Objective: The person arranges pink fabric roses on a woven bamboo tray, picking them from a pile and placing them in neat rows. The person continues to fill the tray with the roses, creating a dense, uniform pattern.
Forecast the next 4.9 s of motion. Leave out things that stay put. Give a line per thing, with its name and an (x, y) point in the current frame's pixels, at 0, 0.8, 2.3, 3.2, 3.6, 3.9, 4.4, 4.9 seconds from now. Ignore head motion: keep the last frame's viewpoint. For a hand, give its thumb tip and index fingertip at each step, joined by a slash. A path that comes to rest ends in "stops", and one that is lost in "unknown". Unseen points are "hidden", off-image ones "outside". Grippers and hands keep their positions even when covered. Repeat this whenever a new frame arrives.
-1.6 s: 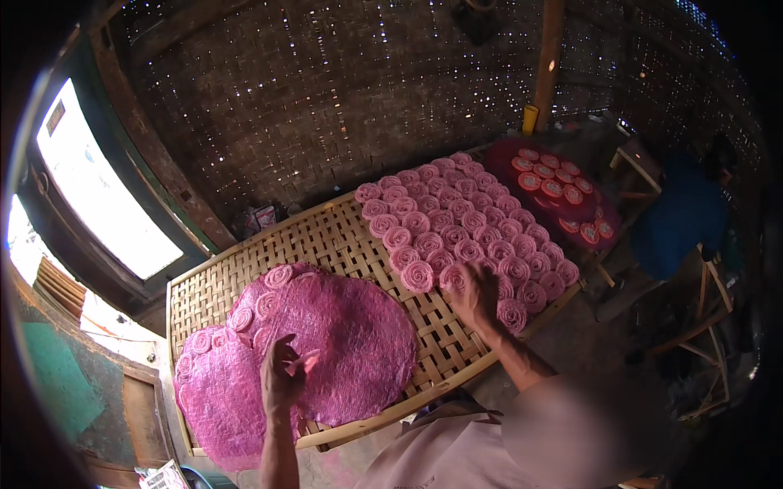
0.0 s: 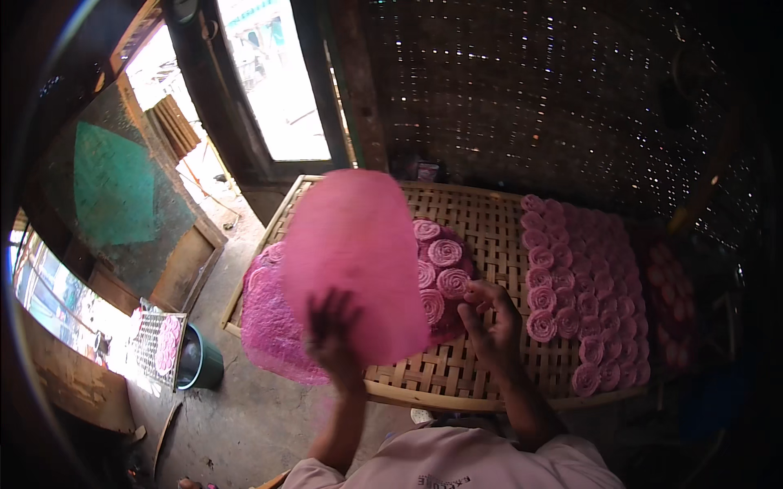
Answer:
pink round mesh mat: (355, 263) (298, 291) stops
pink rose: (471, 293) (449, 290) (571, 345) stops
pink rose: hidden (424, 300) (538, 346) stops
pink rose: (428, 306) (428, 306) (423, 286) (555, 377) (566, 376) stops
pink rose: (445, 253) (445, 253) (445, 253) (443, 245) (439, 246) (481, 304) (536, 375) (538, 376)
pink rose: hidden (511, 309) (511, 309) (511, 309) (511, 309) (511, 309) (428, 312) (415, 314)
left hand: (335, 316)/(313, 291) (396, 276)/(386, 260) (423, 301)/(434, 278) (443, 254)/(445, 237) (433, 246)/(441, 227) (479, 303)/(487, 284) (401, 310)/(414, 291) (389, 322)/(405, 302)
right hand: (461, 307)/(470, 286) (450, 288)/(461, 284) (537, 347)/(545, 338) (554, 378)/(558, 369) (562, 374)/(580, 364) (501, 364)/(520, 347) (535, 376)/(544, 369) (478, 355)/(491, 338)

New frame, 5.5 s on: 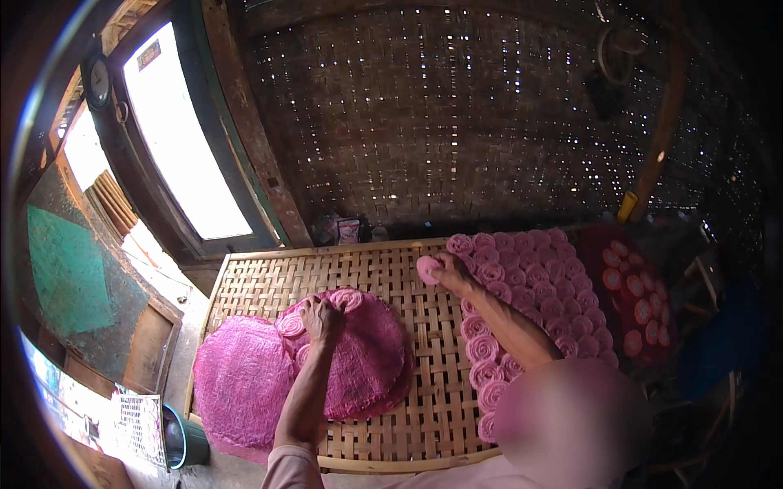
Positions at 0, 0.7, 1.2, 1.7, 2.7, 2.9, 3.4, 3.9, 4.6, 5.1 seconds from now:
pink rose: (429, 269) (432, 247) stops
pink rose: (346, 300) (392, 295) (432, 262) stops
pink rose: (326, 325) (326, 325) (328, 326) (325, 328) (434, 283) stops
pink rose: (290, 324) (290, 324) (290, 324) (292, 324) (296, 325) (292, 324) (352, 285) (403, 250) stops
pink rose: (305, 356) (305, 356) (305, 356) (305, 356) (305, 356) (305, 356) (305, 356) (305, 356) (307, 362) (408, 265)
pink rose: hidden hidden hidden hidden hidden hidden hidden (279, 346) (274, 328) (314, 337)
left hand: (343, 305)/(326, 305) (372, 298)/(366, 281) (325, 330)/(320, 301) (317, 319)/(308, 293) (306, 335)/(301, 324) (300, 321)/(294, 320) (302, 342)/(301, 331) (294, 363)/(293, 349) (277, 325)/(278, 318) (313, 329)/(317, 323)
right hand: (430, 270)/(433, 262) (392, 297)/(388, 289) (429, 274)/(433, 257) (339, 328)/(341, 314) (397, 314)/(402, 298) (368, 325)/(373, 310) (365, 279)/(364, 277) (402, 256)/(407, 246) (316, 368)/(315, 358) (411, 263)/(412, 251)

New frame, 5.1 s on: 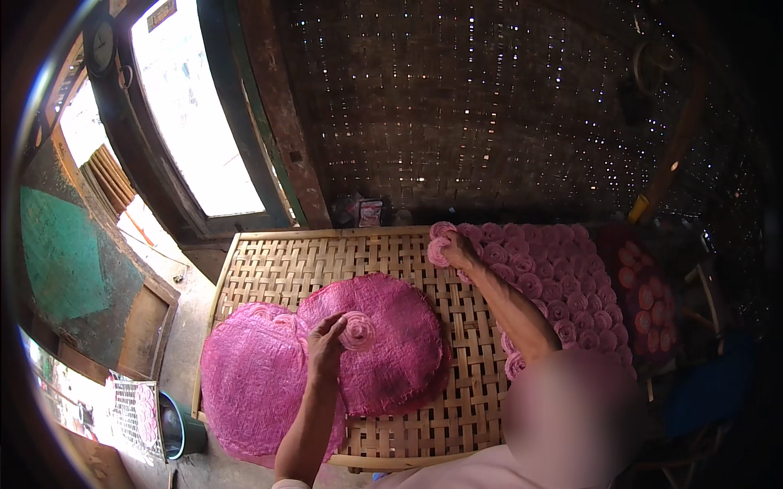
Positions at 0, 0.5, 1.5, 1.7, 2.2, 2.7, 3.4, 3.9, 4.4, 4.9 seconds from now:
magenta round mesh mat: (377, 345) (377, 345) (377, 345) (377, 345) (377, 345) (367, 335) (592, 308) (587, 313) stops
pink rose: (356, 330) (409, 299) (444, 269) stops
pink rose: hidden hidden (363, 386) (405, 347) (476, 292) stops
pink rose: hidden hidden hidden hidden hidden hidden (390, 360) (392, 362) (401, 365) (408, 353)
pink rose: hidden hidden hidden hidden hidden hidden (372, 397) (372, 397) (382, 393) (383, 382)
left hand: (341, 319)/(344, 311) (373, 325)/(365, 305) (357, 382)/(361, 366) (387, 367)/(377, 336) (401, 384)/(402, 367) (403, 376)/(405, 361) (380, 361)/(380, 345) (397, 370)/(397, 349) (382, 381)/(385, 347) (385, 379)/(376, 352)
right hand: (438, 249)/(438, 237) (406, 300)/(404, 295) (377, 391)/(368, 376) (411, 349)/(410, 342) (480, 289)/(486, 279) (423, 307)/(426, 298) (637, 322)/(638, 320) (428, 382)/(428, 356) (414, 357)/(415, 353) (425, 345)/(424, 338)

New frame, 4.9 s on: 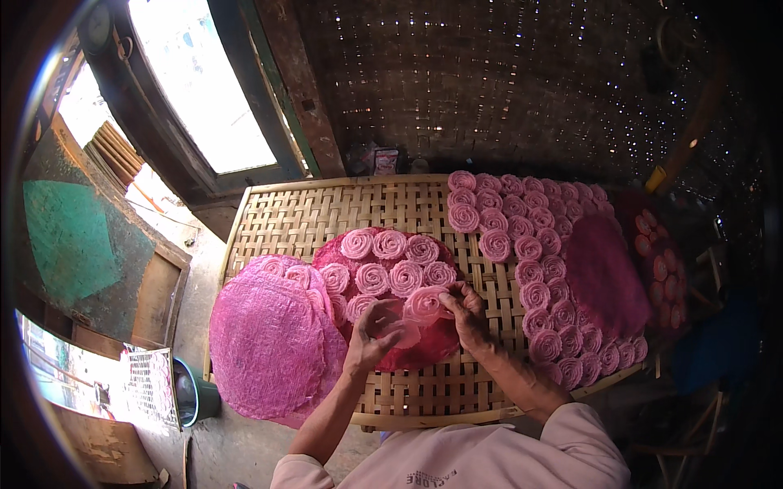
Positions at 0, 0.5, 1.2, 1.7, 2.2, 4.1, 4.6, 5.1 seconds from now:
pink rose: (427, 303) (417, 304) (414, 309) (420, 303) (464, 249) (466, 242) stops
pink rose: (401, 333) (396, 335) (378, 327) (387, 335) (387, 343) (497, 271) (504, 266) (504, 266)
pink rose: (438, 314) (438, 314) (438, 314) (438, 314) (438, 314) (440, 328) (463, 287) (473, 258)
left hand: (403, 330)/(394, 302) (402, 324)/(387, 300) (400, 327)/(385, 301) (394, 325)/(380, 302) (391, 331)/(374, 312) (435, 328)/(428, 313) (418, 285)/(412, 266) (404, 284)/(403, 276)
right hand: (444, 296)/(443, 288) (421, 303)/(424, 288) (407, 318)/(424, 288) (413, 314)/(425, 296) (467, 246)/(469, 237) (474, 243)/(479, 237) (464, 291)/(465, 282) (450, 280)/(453, 259)

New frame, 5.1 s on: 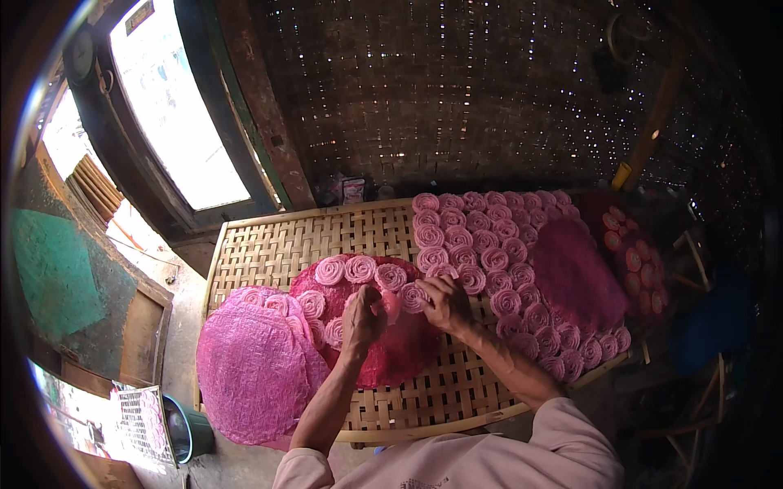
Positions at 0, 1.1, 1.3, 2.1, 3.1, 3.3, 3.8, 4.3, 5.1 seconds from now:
pink rose: (414, 297) (482, 302) stops
pink rose: (384, 306) (390, 325) (388, 329) (398, 328) (409, 341) (428, 350) (456, 327) stops
pink rose: (390, 276) (390, 276) (390, 293) (450, 301) stops
pink rose: (338, 333) (338, 333) (338, 333) (338, 333) (338, 333) (338, 333) (345, 344) (468, 363) (494, 354)
pink rose: (311, 303) (311, 303) (311, 303) (311, 303) (311, 303) (311, 303) (311, 303) (317, 303) (334, 339)
left hand: (377, 305)/(375, 298) (391, 313)/(385, 302) (386, 319)/(383, 307) (405, 321)/(399, 302) (396, 335)/(393, 320) (389, 341)/(391, 319) (341, 342)/(352, 318) (349, 320)/(346, 293) (337, 322)/(341, 318)
right hand: (421, 298)/(422, 278) (428, 298)/(428, 283) (386, 299)/(377, 290) (453, 298)/(460, 281) (440, 345)/(450, 320) (421, 350)/(424, 335) (445, 335)/(461, 314) (460, 366)/(468, 356) (410, 380)/(418, 355)

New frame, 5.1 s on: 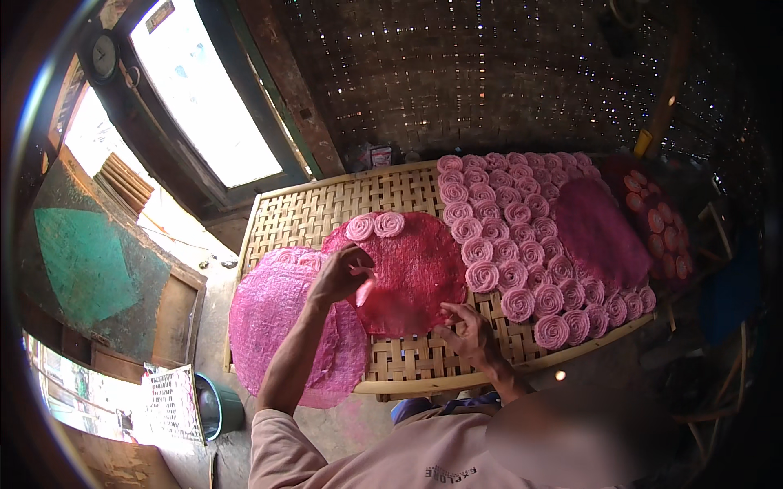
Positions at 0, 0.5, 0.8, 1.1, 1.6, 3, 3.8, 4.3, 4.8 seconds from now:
pink rose: (365, 289) (420, 318) (451, 321) (474, 312) (493, 302) stops
pink rose: hidden (400, 296) (413, 300) (406, 290) (445, 317) (524, 325) stops
pink rose: (389, 224) (389, 224) (389, 224) (389, 224) (389, 224) (457, 324) (530, 349) stops
pink rose: (360, 227) (360, 227) (360, 227) (360, 227) (360, 227) (434, 307) (445, 338) (498, 340) (497, 337)
left hand: (367, 273)/(371, 269) (405, 287)/(413, 279) (411, 288)/(413, 280) (406, 282)/(406, 273) (442, 308)/(445, 295) (439, 306)/(457, 288) (441, 336)/(445, 329) (492, 333)/(496, 319) (490, 332)/(494, 311)
right hand: (439, 328)/(446, 304) (417, 318)/(418, 309) (455, 320)/(448, 315) (475, 305)/(483, 293) (469, 316)/(483, 300) (454, 319)/(456, 309) (534, 348)/(542, 339) (546, 354)/(553, 342) (542, 348)/(549, 338)

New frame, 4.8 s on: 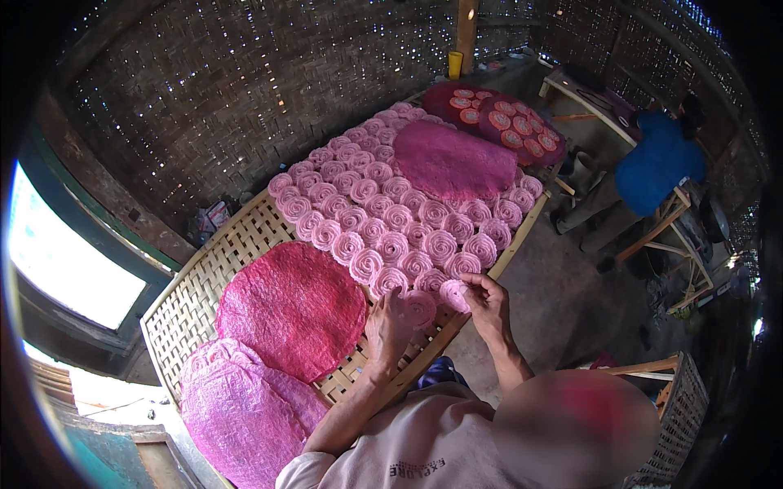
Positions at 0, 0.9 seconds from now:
left hand: (407, 310)/(397, 289) (383, 324)/(379, 310)
right hand: (463, 290)/(462, 278) (429, 311)/(431, 297)

